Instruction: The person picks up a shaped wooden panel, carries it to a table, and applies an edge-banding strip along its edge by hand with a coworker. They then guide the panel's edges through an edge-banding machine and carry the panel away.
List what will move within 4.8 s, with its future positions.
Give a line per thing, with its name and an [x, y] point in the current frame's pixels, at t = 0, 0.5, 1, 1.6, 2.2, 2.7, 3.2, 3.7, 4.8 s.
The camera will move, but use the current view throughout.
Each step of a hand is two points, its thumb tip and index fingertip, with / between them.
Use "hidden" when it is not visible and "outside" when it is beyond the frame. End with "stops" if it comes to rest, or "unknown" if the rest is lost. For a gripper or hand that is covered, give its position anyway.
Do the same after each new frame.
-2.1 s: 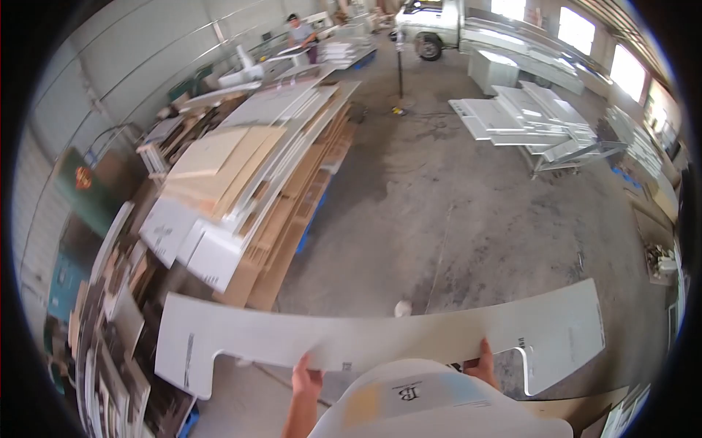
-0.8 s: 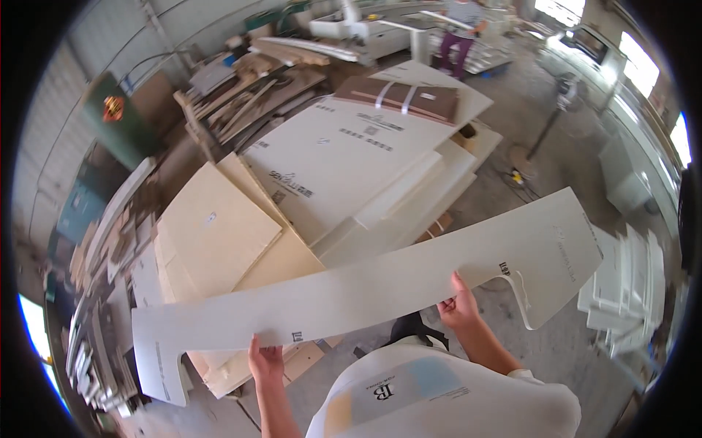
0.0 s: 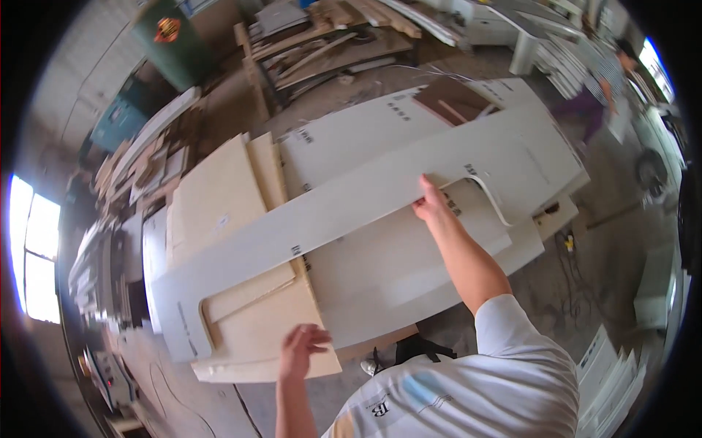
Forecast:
white U-shaped panel: [351, 203] [299, 222] [299, 222] hidden hidden hidden hidden hidden hidden
left hand: [305, 324]/[317, 325] [345, 411]/[352, 409] [409, 426]/[410, 421] outside outside outside outside outside outside
right hand: [426, 172]/[423, 176] [385, 266]/[382, 276] [326, 421]/[324, 415] outside outside outside outside outside outside

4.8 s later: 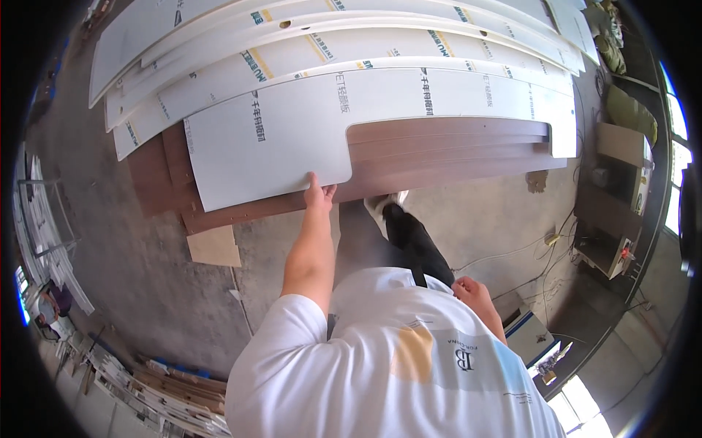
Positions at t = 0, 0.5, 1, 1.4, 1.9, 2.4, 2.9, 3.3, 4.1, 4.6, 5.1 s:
white U-shaped panel with round stickers: [422, 93] [454, 85] [441, 71] [419, 63] [405, 64] [414, 58] [392, 78] [399, 81] [422, 87] [433, 86] [388, 96]
left hand: [311, 172]/[320, 174] [274, 174]/[283, 179] [235, 106]/[254, 127] [235, 86]/[256, 110] [244, 73]/[264, 103] [240, 76]/[262, 106] [241, 80]/[266, 105] [246, 85]/[266, 107] [266, 102]/[290, 119] [269, 86]/[289, 115] [276, 95]/[296, 112]
right hand: [454, 287]/[454, 287] [450, 142]/[453, 123] [441, 94]/[445, 84] [372, 90]/[383, 87] [343, 97]/[346, 89] [338, 92]/[353, 90] [440, 90]/[436, 83] [448, 94]/[437, 92] [398, 108]/[402, 99] [354, 101]/[363, 100] [314, 104]/[316, 94]

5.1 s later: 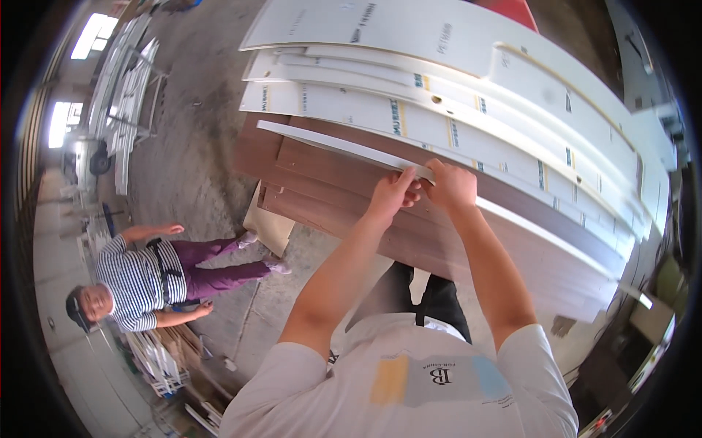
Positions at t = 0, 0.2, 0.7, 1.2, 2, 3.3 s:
white U-shaped panel with round stickers: [483, 206] [475, 202] [452, 185] [450, 187] [454, 198] [500, 209]
left hand: [407, 160]/[413, 179] [312, 144]/[314, 149] [268, 119]/[266, 132] [267, 122]/[264, 133] [262, 133]/[260, 145] [417, 175]/[412, 164]
right hand: [429, 182]/[434, 174] [428, 181]/[437, 176] [427, 179]/[438, 174] [429, 182]/[438, 176] [430, 191]/[435, 184] [534, 207]/[523, 209]

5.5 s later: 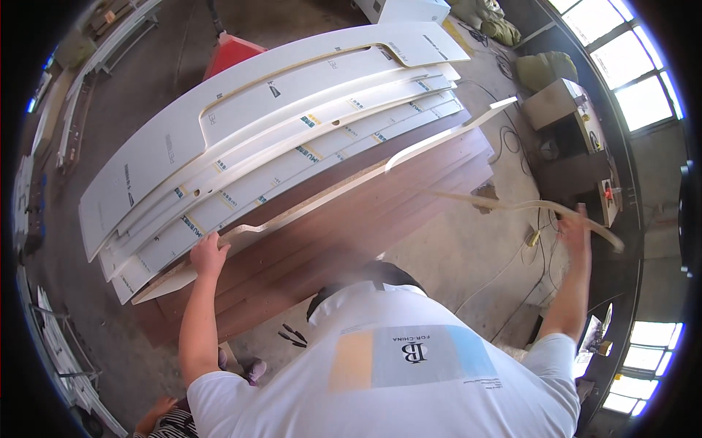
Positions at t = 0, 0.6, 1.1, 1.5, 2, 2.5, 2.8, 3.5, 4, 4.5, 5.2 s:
white U-shaped panel with round stickers: [335, 192] [370, 178] [397, 169] [403, 169] [413, 162] [405, 163] [406, 165] [377, 178] [396, 227] [425, 281] [479, 287]
long white edge-banding strip: [477, 200] [388, 246] [467, 153] [553, 118] [684, 207] hidden hidden hidden hidden hidden hidden
left hand: [238, 235]/[228, 228] [232, 243]/[228, 230] [375, 182]/[369, 175] [378, 181]/[373, 180] [375, 184]/[369, 181] [376, 183]/[369, 179] [375, 184]/[368, 181] [394, 187]/[384, 175] [342, 243]/[346, 240] [359, 279]/[355, 278] [438, 223]/[448, 225]
right hand: [594, 228]/[584, 226] [425, 160]/[424, 146] [434, 134]/[438, 136] [556, 94]/[554, 95] unknown

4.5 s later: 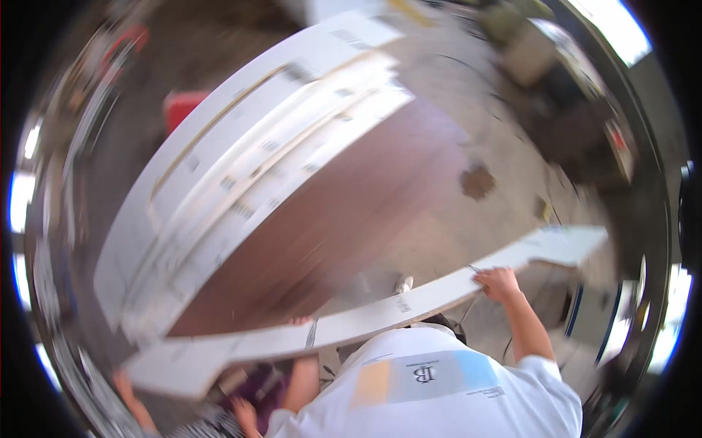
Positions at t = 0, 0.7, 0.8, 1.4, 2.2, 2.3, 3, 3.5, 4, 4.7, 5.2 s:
white U-shaped panel with round stickers: [378, 316] [440, 314] [458, 325] [521, 323] [609, 337] [622, 344] [588, 389] [584, 379] [592, 371] [606, 362] [609, 359]
left hand: [315, 323]/[311, 324] [352, 270]/[365, 269] [383, 254]/[393, 257] [526, 253]/[530, 262] [634, 309]/[633, 315] [641, 324]/[640, 328] [577, 337]/[574, 331] [562, 303]/[551, 298] [574, 319]/[565, 319] [607, 322]/[601, 320] [601, 339]/[598, 339]
right hand: [486, 288]/[475, 278] [463, 336]/[467, 326] [472, 348]/[477, 339] [512, 366]/[518, 363] [581, 360]/[578, 366] [593, 367]/[587, 370] [608, 382]/[607, 378] [605, 379]/[605, 378] [610, 373]/[610, 372] [622, 358]/[624, 354] [615, 357]/[616, 351]

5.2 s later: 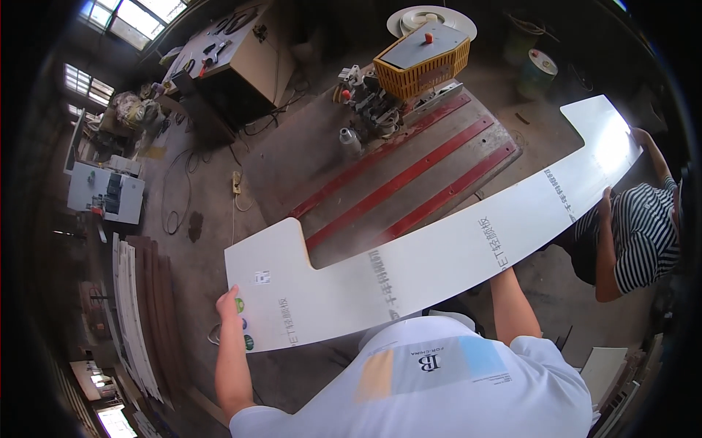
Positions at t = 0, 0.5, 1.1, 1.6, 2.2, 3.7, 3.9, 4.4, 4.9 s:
white U-shaped panel with round stickers: [455, 252] [517, 201] [545, 184] [539, 181] [539, 176] [542, 180] [546, 179] [541, 177] [536, 181]
left hand: [237, 283]/[240, 285] [319, 243]/[320, 243] [379, 214]/[377, 209] [419, 300]/[420, 299] [386, 227]/[376, 214] [386, 234]/[365, 219] unknown
right hand: [511, 215]/[494, 202] [495, 226]/[486, 227] [518, 205]/[505, 211] [502, 218]/[499, 228] [483, 224]/[483, 228] [461, 186]/[462, 187] [462, 186]/[462, 185] [478, 271]/[480, 276] [501, 327]/[508, 321]

